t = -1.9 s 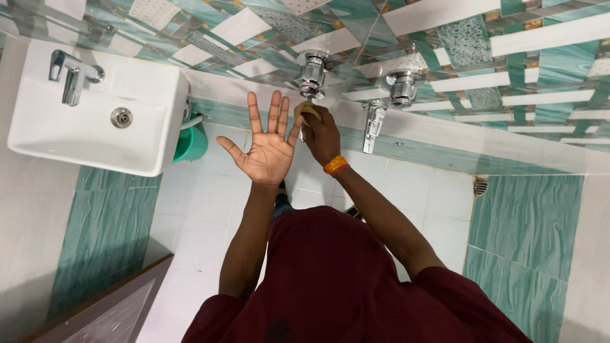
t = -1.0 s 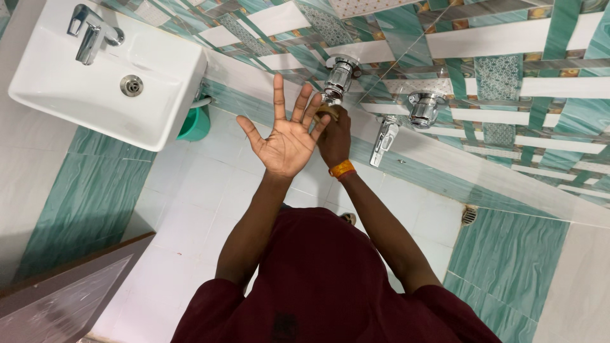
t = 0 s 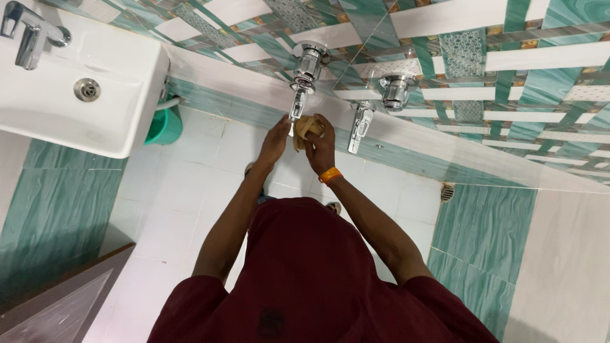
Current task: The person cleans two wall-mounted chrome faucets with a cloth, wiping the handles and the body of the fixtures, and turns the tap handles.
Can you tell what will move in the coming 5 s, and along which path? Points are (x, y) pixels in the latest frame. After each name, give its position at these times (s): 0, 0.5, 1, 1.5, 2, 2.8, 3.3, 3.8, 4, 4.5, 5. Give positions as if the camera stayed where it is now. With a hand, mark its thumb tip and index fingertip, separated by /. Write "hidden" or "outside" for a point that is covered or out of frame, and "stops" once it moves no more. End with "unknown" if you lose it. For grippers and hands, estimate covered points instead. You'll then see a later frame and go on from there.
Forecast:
yellow cloth: (306, 129) (300, 117) (293, 143) (281, 117) (283, 106) (288, 108) (323, 167) (323, 109) (311, 99) (302, 142) (358, 152)
left hand: (289, 124)/(289, 117) (298, 125)/(300, 124) (281, 150)/(280, 140) (278, 109)/(281, 98) (291, 112)/(293, 114) (291, 104)/(307, 109) (319, 175)/(319, 176) (299, 111)/(282, 91) (291, 113)/(287, 92) (294, 121)/(291, 100) (335, 170)/(338, 143)
right hand: (305, 140)/(304, 136) (298, 130)/(294, 122) (291, 155)/(288, 145) (315, 160)/(314, 147) (336, 181)/(334, 174) (341, 181)/(337, 177) (331, 180)/(332, 168) (324, 111)/(328, 94) (309, 99)/(310, 88) (312, 137)/(305, 133) (373, 154)/(369, 139)

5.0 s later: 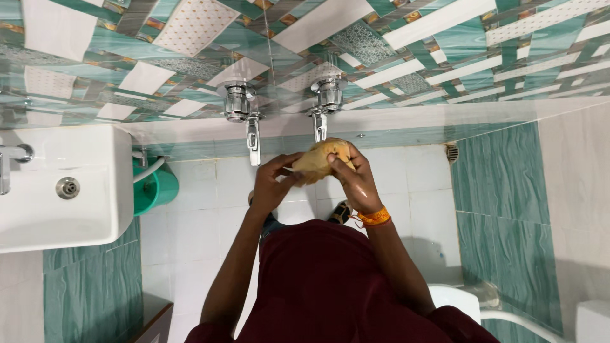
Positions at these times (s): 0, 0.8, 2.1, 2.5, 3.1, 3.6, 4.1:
yellow cloth: (320, 159) (296, 159) (317, 168) (301, 169) (300, 174) (304, 176) (279, 97)
left hand: (306, 182)/(301, 155) (288, 155)/(291, 139) (310, 175)/(298, 156) (294, 159)/(291, 169) (287, 150)/(292, 143) (299, 174)/(300, 170) (245, 143)/(246, 133)
right hand: (331, 159)/(325, 144) (287, 184)/(288, 166) (321, 171)/(320, 149) (327, 177)/(317, 155) (313, 185)/(316, 164) (314, 175)/(313, 160) (293, 119)/(282, 93)

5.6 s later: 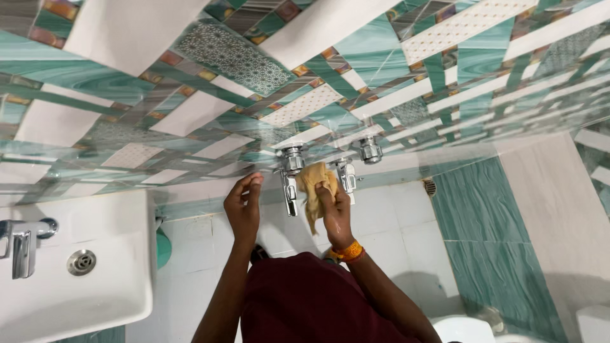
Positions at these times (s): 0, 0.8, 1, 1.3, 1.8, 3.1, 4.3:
yellow cloth: (316, 186) (288, 202) (290, 203) (283, 191) (302, 173) (364, 216) (370, 160)
left hand: (258, 182)/(260, 175) (245, 218)/(249, 208) (250, 217)/(253, 209) (260, 200)/(264, 194) (258, 214)/(261, 206) (306, 177)/(314, 168) (286, 177)/(269, 166)
right hand: (318, 190)/(311, 179) (277, 217)/(280, 208) (296, 189)/(284, 186) (301, 175)/(283, 170) (296, 187)/(298, 168) (364, 213)/(361, 204) (365, 174)/(366, 159)

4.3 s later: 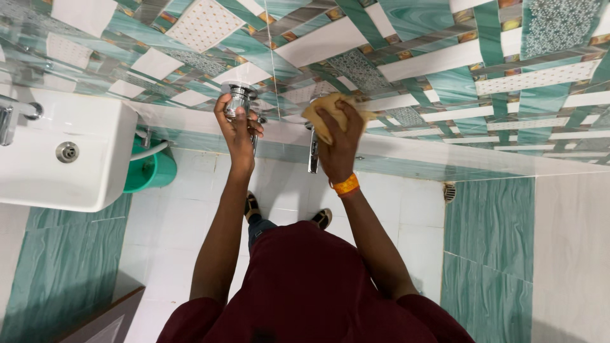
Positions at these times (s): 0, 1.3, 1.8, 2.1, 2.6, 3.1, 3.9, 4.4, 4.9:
yellow cloth: (332, 114) (341, 114) (333, 132) (350, 111) (326, 141) (335, 131) (264, 131) (254, 135) (264, 177)
left hand: (240, 108)/(231, 95) (297, 184)/(298, 180) (296, 185)/(298, 182) (294, 184)/(297, 182) (287, 189)/(292, 184) (269, 184)/(273, 179) (253, 161)/(258, 157) (252, 168)/(256, 167) (247, 152)/(239, 140)
right hand: (324, 130)/(325, 111) (320, 108)/(340, 113) (341, 108)/(337, 106) (352, 118)/(360, 109) (336, 123)/(330, 123) (361, 115)/(349, 108) (269, 138)/(261, 122) (258, 146)/(253, 130) (266, 169)/(264, 156)

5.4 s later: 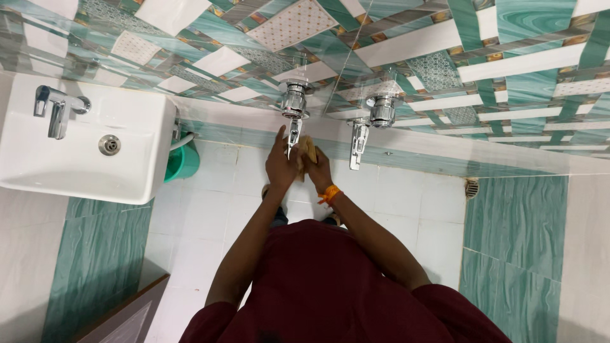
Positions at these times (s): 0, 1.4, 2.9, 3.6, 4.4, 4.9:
yellow cloth: (305, 155) (297, 142) (369, 134) (367, 135) (367, 134) (366, 155)
left hand: (297, 148)/(284, 127) (283, 182)/(284, 176) (316, 137)/(304, 132) (307, 130)/(288, 120) (314, 127)/(280, 117) (314, 126)/(285, 114)
right hand: (305, 154)/(304, 148) (279, 162)/(284, 165) (360, 138)/(369, 137) (354, 130)/(375, 127) (352, 130)/(376, 126) (353, 151)/(371, 144)

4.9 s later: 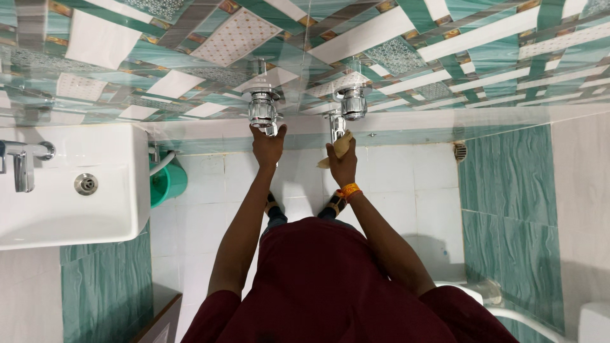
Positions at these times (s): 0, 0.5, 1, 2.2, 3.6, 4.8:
yellow cloth: (341, 147) (338, 151) (336, 182) (328, 159) (357, 135) (332, 154)
left hand: (285, 127)/(253, 120) (284, 131)/(254, 123) (283, 128)/(252, 123) (286, 127)/(253, 122) (287, 127)/(255, 122) (287, 129)/(266, 121)
right hand: (328, 145)/(344, 135) (320, 151)/(345, 125) (340, 166)/(331, 166) (326, 177)/(317, 165) (358, 132)/(356, 121) (347, 142)/(340, 141)

